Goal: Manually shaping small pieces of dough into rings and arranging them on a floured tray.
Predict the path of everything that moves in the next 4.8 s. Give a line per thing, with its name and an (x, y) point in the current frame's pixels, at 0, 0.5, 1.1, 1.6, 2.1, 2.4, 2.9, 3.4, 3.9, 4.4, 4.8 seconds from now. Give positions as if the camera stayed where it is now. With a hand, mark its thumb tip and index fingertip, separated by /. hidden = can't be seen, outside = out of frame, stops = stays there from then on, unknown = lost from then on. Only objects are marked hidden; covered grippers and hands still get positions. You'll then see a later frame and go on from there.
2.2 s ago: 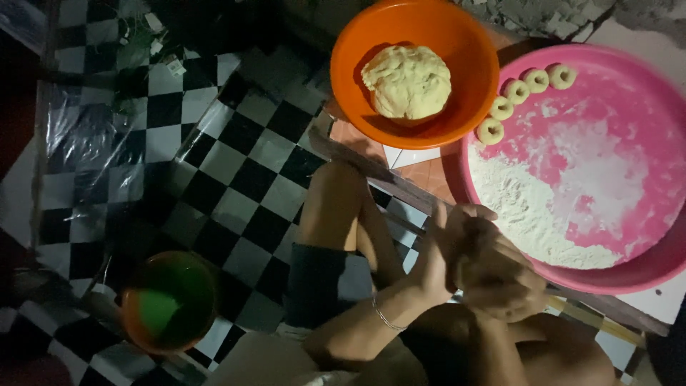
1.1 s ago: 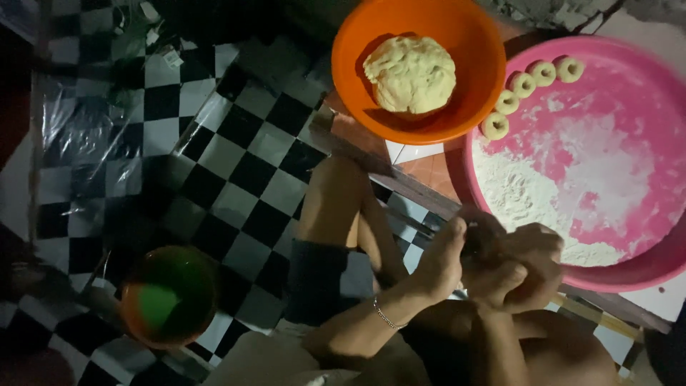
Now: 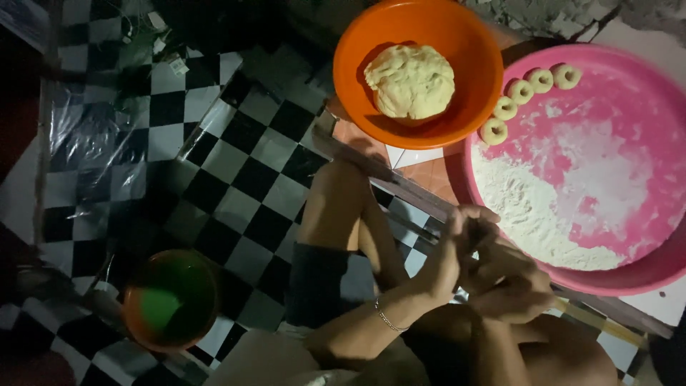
small piece of pale dough: hidden hidden (460, 276) (472, 281) (485, 287) (488, 281) (492, 284) (495, 288) (481, 282) (469, 277) (468, 248)
left hand: (448, 213)/(493, 218) (431, 214)/(484, 219) (440, 207)/(473, 216) (442, 208)/(480, 218) (470, 223)/(501, 232) (450, 220)/(481, 229) (459, 228)/(470, 214) (480, 214)/(506, 207) (438, 215)/(482, 220) (438, 217)/(478, 227) (468, 232)/(477, 197)
right hand: (493, 276)/(486, 275) (501, 274)/(477, 278) (483, 290)/(485, 261) (537, 287)/(494, 247) (561, 256)/(530, 245) (596, 310)/(527, 255) (548, 280)/(522, 249) (583, 267)/(534, 232) (520, 307)/(481, 274) (538, 254)/(520, 228) (482, 242)/(474, 235)

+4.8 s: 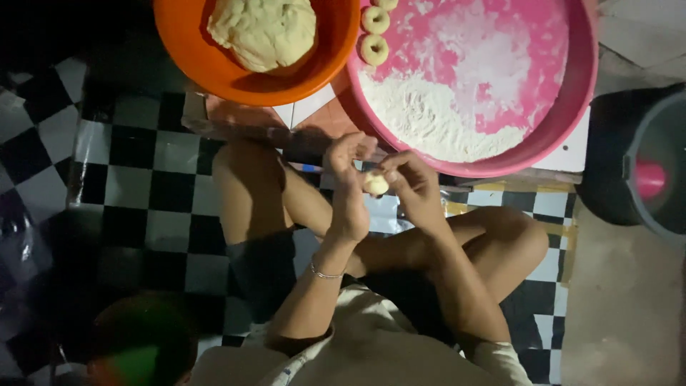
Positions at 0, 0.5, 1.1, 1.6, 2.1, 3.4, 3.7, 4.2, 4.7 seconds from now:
small piece of pale dough: (375, 183) (396, 169) (396, 172) (395, 178) (393, 179) (391, 189) (393, 186) (388, 190) (385, 178)
left hand: (360, 171)/(362, 130) (400, 168)/(393, 155) (408, 177)/(398, 163) (402, 176)/(404, 167) (406, 181)/(399, 178) (397, 175)/(395, 179) (392, 173)/(390, 180) (396, 184)/(397, 173) (391, 174)/(389, 170)
right hand: (389, 171)/(382, 167) (397, 172)/(393, 182) (404, 171)/(398, 195) (406, 169)/(392, 199) (409, 164)/(388, 187) (404, 170)/(404, 208) (415, 174)/(396, 198) (408, 174)/(394, 195) (398, 167)/(396, 195)

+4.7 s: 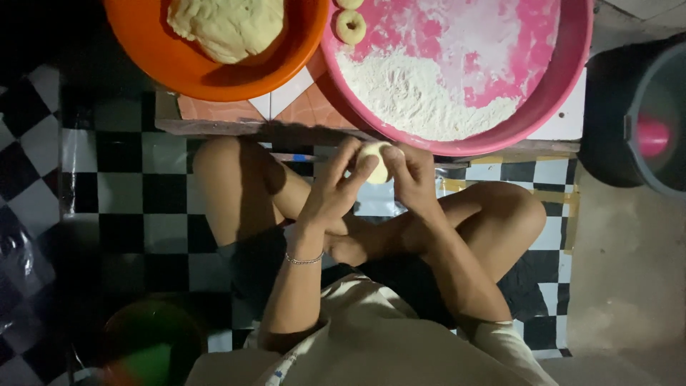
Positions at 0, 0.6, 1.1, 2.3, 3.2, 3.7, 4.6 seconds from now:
left hand: (380, 159)/(378, 154) (383, 162)/(383, 155) (387, 161)/(386, 161) (381, 151)/(376, 165) (388, 171)/(381, 159) (375, 157)/(384, 156) (382, 171)/(381, 164)
right hand: (389, 149)/(389, 178) (403, 150)/(389, 168) (403, 144)/(388, 176) (393, 146)/(389, 180) (390, 145)/(389, 175) (397, 144)/(382, 163) (402, 145)/(384, 150)

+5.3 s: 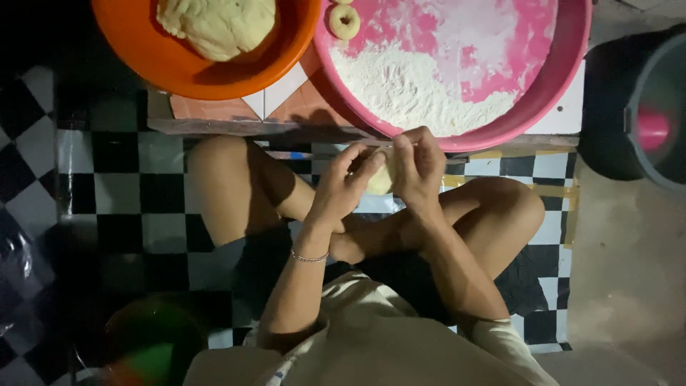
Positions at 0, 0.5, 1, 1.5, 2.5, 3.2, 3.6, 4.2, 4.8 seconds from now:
small piece of pale dough: (381, 173) (376, 170) (378, 172) (367, 171) (375, 172) (369, 175) (372, 185) (377, 178) (370, 174)
left hand: (380, 154)/(377, 168) (372, 150)/(375, 160) (384, 155)/(382, 166) (365, 141)/(368, 163) (367, 145)/(373, 163) (370, 152)/(374, 158) (378, 159)/(367, 154) (374, 156)/(368, 150) (368, 151)/(370, 156)
right hand: (403, 136)/(391, 147) (406, 143)/(387, 146) (401, 143)/(386, 145) (371, 155)/(372, 158) (398, 146)/(386, 158) (379, 148)/(379, 161) (385, 144)/(376, 155) (392, 146)/(388, 165) (382, 149)/(372, 157)

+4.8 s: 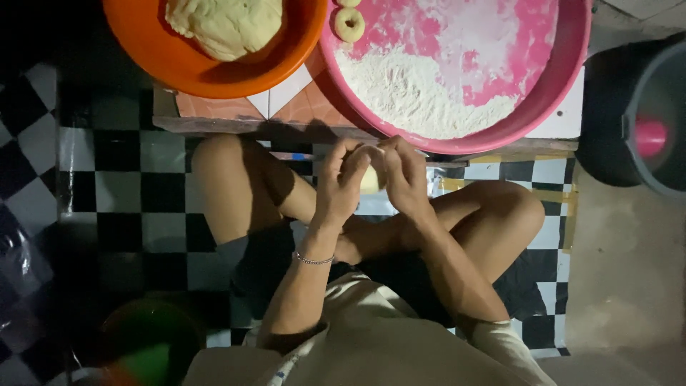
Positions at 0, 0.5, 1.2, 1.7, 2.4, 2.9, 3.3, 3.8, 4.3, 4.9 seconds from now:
small piece of pale dough: (371, 174) (372, 168) (378, 173) (382, 169) (381, 171) (369, 175) (378, 171) (386, 159) (367, 177) (375, 177)
left hand: (369, 150)/(371, 155) (362, 150)/(369, 146) (383, 154)/(380, 161) (380, 151)/(378, 169) (382, 148)/(361, 178) (368, 142)/(370, 158) (369, 144)/(370, 166) (381, 151)/(380, 163) (370, 146)/(370, 157) (370, 149)/(374, 163)
right hand: (382, 149)/(373, 157) (402, 152)/(378, 149) (415, 152)/(396, 150) (412, 147)/(393, 144) (411, 140)/(398, 156) (397, 146)/(381, 159) (416, 143)/(389, 157) (422, 141)/(396, 152) (396, 150)/(380, 155) (396, 148)/(386, 159)

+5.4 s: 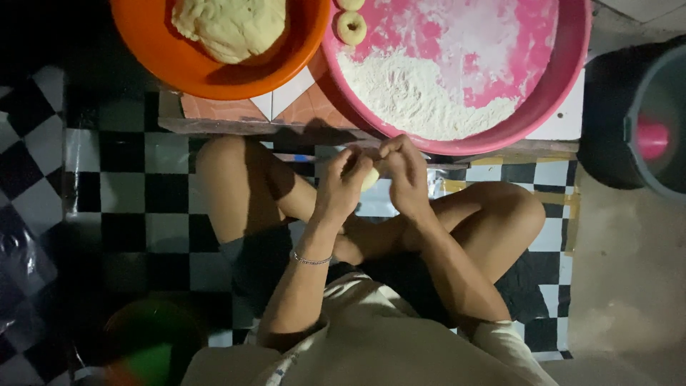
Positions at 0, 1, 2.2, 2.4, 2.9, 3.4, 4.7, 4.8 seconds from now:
small piece of pale dough: (371, 174) (373, 169) (378, 172) (375, 172) (373, 182) (367, 178) (270, 126) (265, 128)
left hand: (370, 151)/(376, 160) (369, 148)/(369, 161) (375, 156)/(375, 158) (372, 151)/(374, 155) (371, 152)/(364, 145) (368, 154)/(339, 116) (268, 121)/(274, 103) (259, 117)/(267, 97)
right hand: (399, 153)/(381, 157) (387, 146)/(382, 162) (397, 145)/(391, 155) (404, 147)/(388, 155) (381, 152)/(379, 169) (389, 151)/(378, 164) (281, 150)/(299, 153) (276, 148)/(298, 149)

